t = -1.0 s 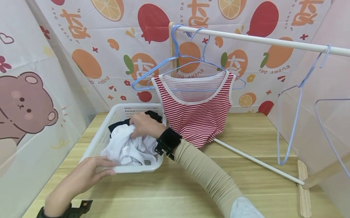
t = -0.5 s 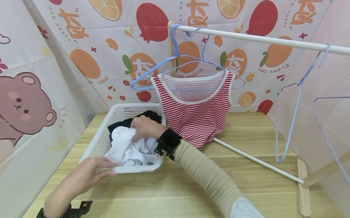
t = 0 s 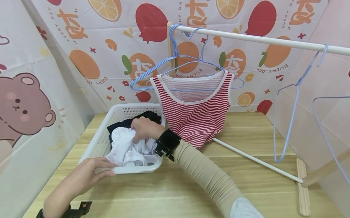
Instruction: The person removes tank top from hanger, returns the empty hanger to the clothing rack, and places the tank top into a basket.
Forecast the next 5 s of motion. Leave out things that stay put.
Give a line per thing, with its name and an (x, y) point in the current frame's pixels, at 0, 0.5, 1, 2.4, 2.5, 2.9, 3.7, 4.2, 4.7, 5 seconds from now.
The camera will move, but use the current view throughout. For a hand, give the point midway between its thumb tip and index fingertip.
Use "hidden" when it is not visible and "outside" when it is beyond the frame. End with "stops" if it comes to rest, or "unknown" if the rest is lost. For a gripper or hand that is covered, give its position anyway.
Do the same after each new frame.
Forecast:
right hand: (122, 138) (121, 140) (121, 141) (122, 145) (122, 145) (123, 147) (123, 138) (129, 126) (146, 111) (158, 105)

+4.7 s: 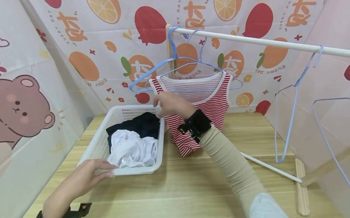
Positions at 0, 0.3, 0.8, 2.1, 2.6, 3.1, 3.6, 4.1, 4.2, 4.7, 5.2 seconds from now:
red and white striped tank top: (194, 111) (194, 111) (194, 111) (195, 110) (197, 110) (196, 117) (197, 123) (197, 127) (197, 127) (199, 132) (199, 134)
blue wire hanger: (199, 73) (199, 73) (199, 73) (207, 65) (210, 66) (207, 81) (207, 91) (208, 100) (208, 102) (209, 114) (210, 122)
right hand: (146, 112) (157, 106) (174, 88) (193, 60) (204, 55) (200, 69) (199, 80) (202, 89) (203, 92) (206, 104) (208, 114)

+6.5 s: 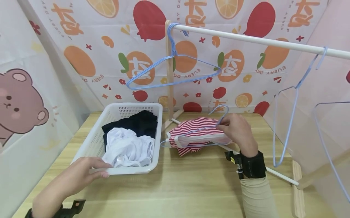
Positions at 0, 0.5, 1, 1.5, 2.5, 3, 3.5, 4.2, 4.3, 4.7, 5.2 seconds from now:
blue wire hanger: (212, 132) (212, 132) (212, 132) (213, 132) (213, 132) (215, 132) (218, 131) (221, 130) (221, 130) (222, 130) (225, 129)
left hand: (100, 174) (100, 175) (118, 155) (159, 142) (170, 144) (171, 147) (169, 147) (167, 147) (167, 148) (166, 146) (163, 144)
right hand: (209, 128) (209, 128) (209, 129) (210, 129) (211, 130) (213, 126) (216, 124) (220, 123) (221, 123) (222, 122) (226, 121)

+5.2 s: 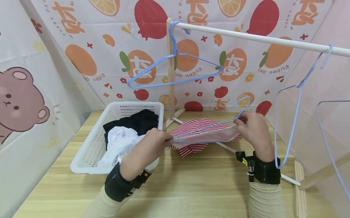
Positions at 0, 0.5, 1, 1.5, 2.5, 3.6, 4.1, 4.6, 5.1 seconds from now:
red and white striped tank top: (202, 135) (202, 135) (203, 136) (203, 136) (203, 137) (203, 138) (202, 140) (202, 141) (201, 143)
blue wire hanger: (226, 129) (226, 130) (225, 132) (219, 133) (212, 134) (208, 137) (211, 135) (213, 135) (214, 135)
left hand: (164, 143) (164, 145) (163, 144) (166, 148) (172, 148) (173, 154) unknown
right hand: (227, 120) (228, 121) (225, 122) (218, 123) (214, 124) (213, 127) (214, 126) stops

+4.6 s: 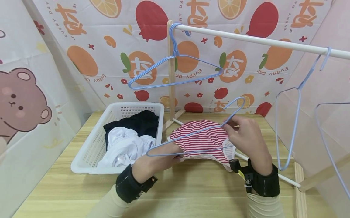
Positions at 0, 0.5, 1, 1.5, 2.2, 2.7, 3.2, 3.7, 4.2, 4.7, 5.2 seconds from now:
blue wire hanger: (213, 136) (214, 136) (215, 135) (215, 136) (221, 130) (228, 114) (230, 97) (222, 96) (211, 96) (208, 91) (206, 91)
left hand: (176, 158) (172, 162) (155, 161) (136, 163) (103, 169) (99, 173) stops
right hand: (215, 126) (216, 126) (217, 124) (217, 124) (220, 118) (225, 103) (229, 84) (219, 84) (207, 82) (206, 77) (202, 77)

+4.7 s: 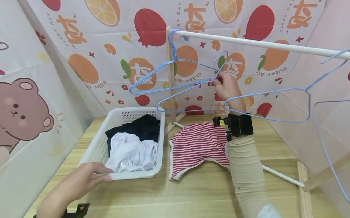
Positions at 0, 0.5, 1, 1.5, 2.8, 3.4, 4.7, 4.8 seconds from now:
blue wire hanger: (208, 94) (205, 94) (220, 86) (235, 79) (230, 88) (227, 89) stops
right hand: (205, 80) (201, 80) (216, 72) (232, 62) (224, 72) (231, 83) (218, 118) (214, 119)

